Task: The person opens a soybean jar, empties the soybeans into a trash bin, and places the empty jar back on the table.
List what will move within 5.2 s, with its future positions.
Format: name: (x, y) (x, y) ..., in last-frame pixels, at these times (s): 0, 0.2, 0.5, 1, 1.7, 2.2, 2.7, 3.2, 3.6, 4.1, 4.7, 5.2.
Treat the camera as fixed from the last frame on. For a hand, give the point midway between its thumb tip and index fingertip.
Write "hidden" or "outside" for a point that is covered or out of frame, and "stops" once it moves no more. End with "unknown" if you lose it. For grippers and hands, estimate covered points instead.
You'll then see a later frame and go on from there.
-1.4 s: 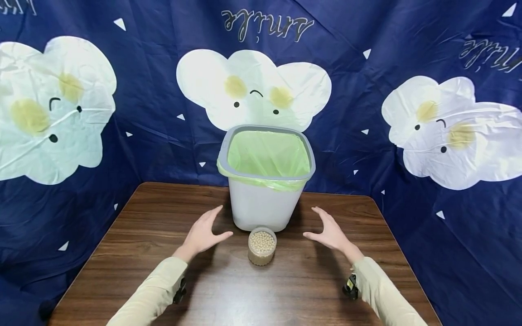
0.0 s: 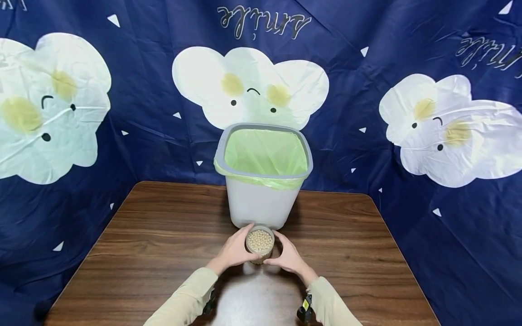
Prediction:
clear plastic soybean jar: (259, 246) (260, 246) (260, 245) (262, 243) (264, 223) (263, 221) (258, 223) (258, 222) (257, 223) (257, 223) (261, 218) (266, 222)
round clear plastic lid: (259, 240) (260, 240) (260, 239) (262, 237) (264, 218) (264, 212) (259, 213) (259, 213) (258, 215) (258, 216) (261, 210) (267, 214)
left hand: (251, 240) (251, 240) (251, 241) (254, 239) (257, 220) (257, 212) (252, 213) (254, 215) (253, 218) (254, 219) (256, 212) (251, 214)
right hand: (260, 246) (256, 246) (254, 244) (257, 242) (258, 223) (258, 217) (252, 219) (252, 217) (251, 218) (250, 219) (255, 216) (258, 218)

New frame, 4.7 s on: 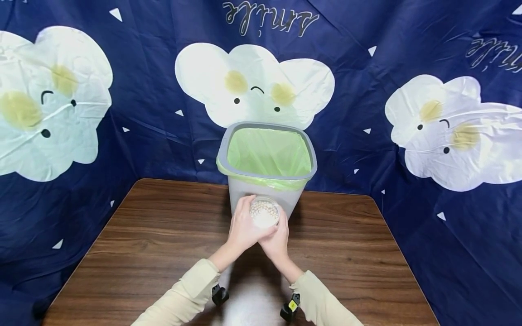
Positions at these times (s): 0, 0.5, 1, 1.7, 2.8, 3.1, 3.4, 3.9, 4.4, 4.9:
clear plastic soybean jar: (264, 219) (269, 223) (268, 226) (269, 219) (265, 232) (265, 231) (265, 225) (268, 222) (265, 235) (268, 226)
round clear plastic lid: (264, 211) (270, 215) (268, 220) (270, 212) (266, 224) (266, 223) (266, 218) (269, 215) (267, 227) (269, 218)
left hand: (259, 213) (254, 215) (258, 221) (258, 214) (254, 224) (254, 224) (256, 219) (256, 217) (254, 225) (258, 219)
right hand: (258, 216) (261, 219) (261, 224) (262, 216) (259, 228) (259, 228) (260, 222) (262, 219) (259, 231) (262, 223)

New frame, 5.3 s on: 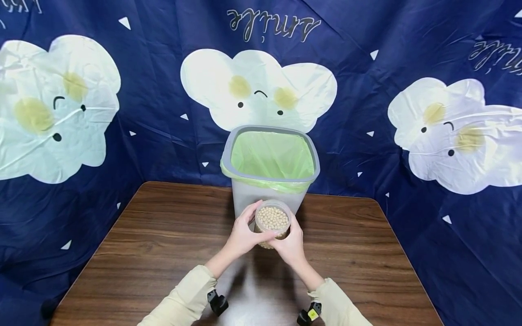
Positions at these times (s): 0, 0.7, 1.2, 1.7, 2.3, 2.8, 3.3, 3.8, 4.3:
clear plastic soybean jar: (272, 225) (269, 240) (271, 233) (273, 227) (271, 238) (272, 236) (275, 235) (286, 236) (290, 238)
round clear plastic lid: (273, 217) (272, 230) (273, 224) (274, 220) (273, 229) (273, 228) (263, 214) (222, 215) (199, 227)
left hand: (261, 217) (260, 227) (263, 223) (264, 219) (261, 228) (263, 227) (253, 216) (214, 217) (189, 227)
right hand: (267, 221) (264, 234) (266, 229) (267, 225) (265, 233) (266, 233) (268, 231) (280, 231) (285, 232)

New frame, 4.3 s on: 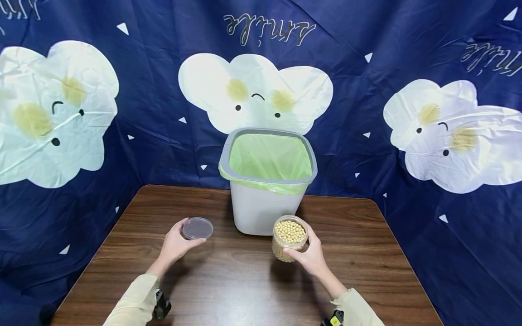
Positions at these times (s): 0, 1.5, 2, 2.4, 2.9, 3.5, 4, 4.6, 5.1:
clear plastic soybean jar: (289, 239) (297, 239) (301, 238) (303, 236) (318, 222) (339, 182) (334, 156) (329, 148) (323, 149)
round clear plastic lid: (197, 229) (199, 249) stops
left hand: (188, 230) (183, 250) (186, 205) (206, 175) (220, 168) stops
right hand: (283, 234) (292, 234) (296, 233) (298, 231) (315, 217) (333, 178) (330, 151) (323, 145) (316, 148)

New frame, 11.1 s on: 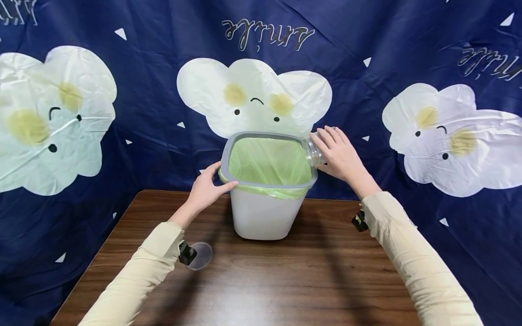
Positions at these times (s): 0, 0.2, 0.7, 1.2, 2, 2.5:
clear plastic soybean jar: (318, 151) (311, 149) (318, 150) (339, 147) (360, 174) (357, 203)
right hand: (307, 150) (304, 148) (311, 150) (333, 145) (354, 172) (353, 201)

